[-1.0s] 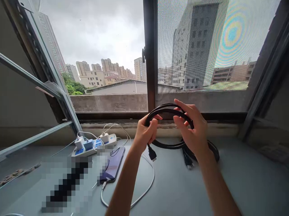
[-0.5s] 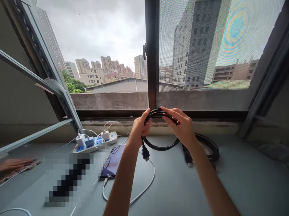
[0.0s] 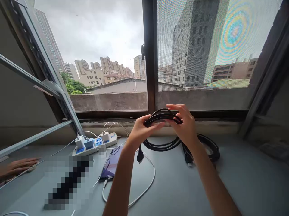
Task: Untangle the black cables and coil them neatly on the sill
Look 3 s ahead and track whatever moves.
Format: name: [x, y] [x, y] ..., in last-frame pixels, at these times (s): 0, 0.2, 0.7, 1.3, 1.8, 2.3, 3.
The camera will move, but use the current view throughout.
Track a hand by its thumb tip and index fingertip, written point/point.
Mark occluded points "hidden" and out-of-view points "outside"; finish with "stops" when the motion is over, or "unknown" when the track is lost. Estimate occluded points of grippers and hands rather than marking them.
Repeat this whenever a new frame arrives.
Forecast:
coiled black HDMI cable: [162, 130] [158, 127] [154, 121] [153, 118] [159, 122] [154, 122] [162, 133]
left hand: [166, 123]/[161, 122] [157, 120]/[150, 130] [146, 114]/[140, 126] [140, 113]/[130, 132] [144, 112]/[133, 129] [142, 113]/[133, 126] [154, 119]/[147, 128]
right hand: [166, 117]/[166, 108] [165, 118]/[166, 107] [166, 115]/[166, 116] [167, 115]/[164, 116] [174, 118]/[175, 145] [182, 111]/[166, 100] [165, 119]/[159, 110]

